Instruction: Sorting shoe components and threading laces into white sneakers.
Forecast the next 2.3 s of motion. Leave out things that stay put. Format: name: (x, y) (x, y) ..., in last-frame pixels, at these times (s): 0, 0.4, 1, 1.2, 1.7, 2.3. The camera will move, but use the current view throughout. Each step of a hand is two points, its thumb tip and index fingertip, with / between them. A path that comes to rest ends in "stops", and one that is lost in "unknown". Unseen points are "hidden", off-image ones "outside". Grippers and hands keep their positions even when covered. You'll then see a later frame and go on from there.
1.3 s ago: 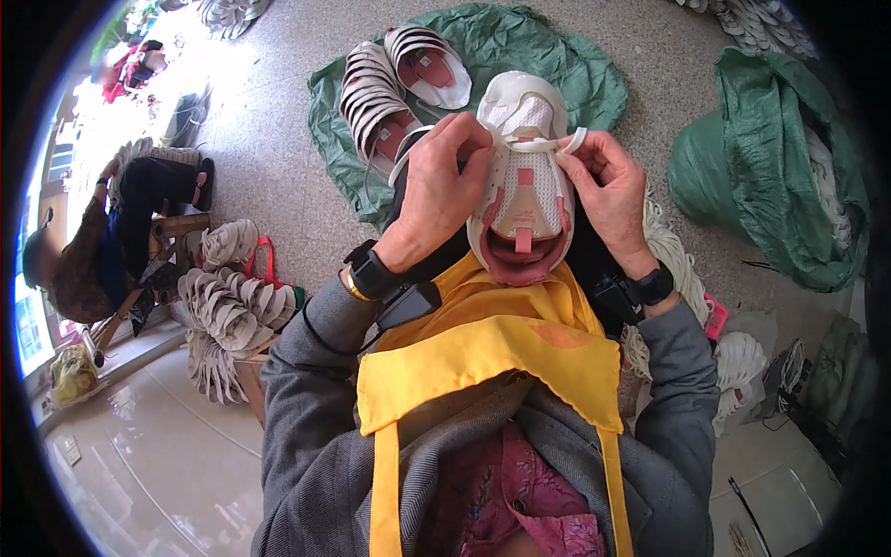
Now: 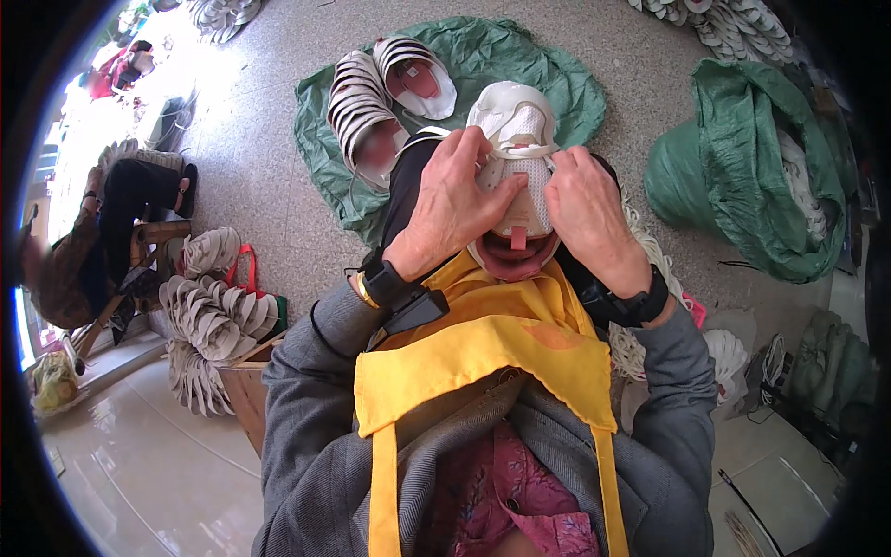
white shoelace: (522, 153) (522, 155) (517, 154) (521, 150) (422, 139) (431, 133)
left hand: (515, 172)/(485, 152) (514, 171)/(487, 154) (506, 181)/(499, 167) (507, 183)/(503, 163) (497, 184)/(500, 163) (489, 164)/(491, 145)
right hand: (555, 180)/(561, 170) (560, 178)/(562, 169) (553, 180)/(552, 173) (550, 168)/(548, 159) (513, 161)/(519, 159) (505, 153)/(507, 152)

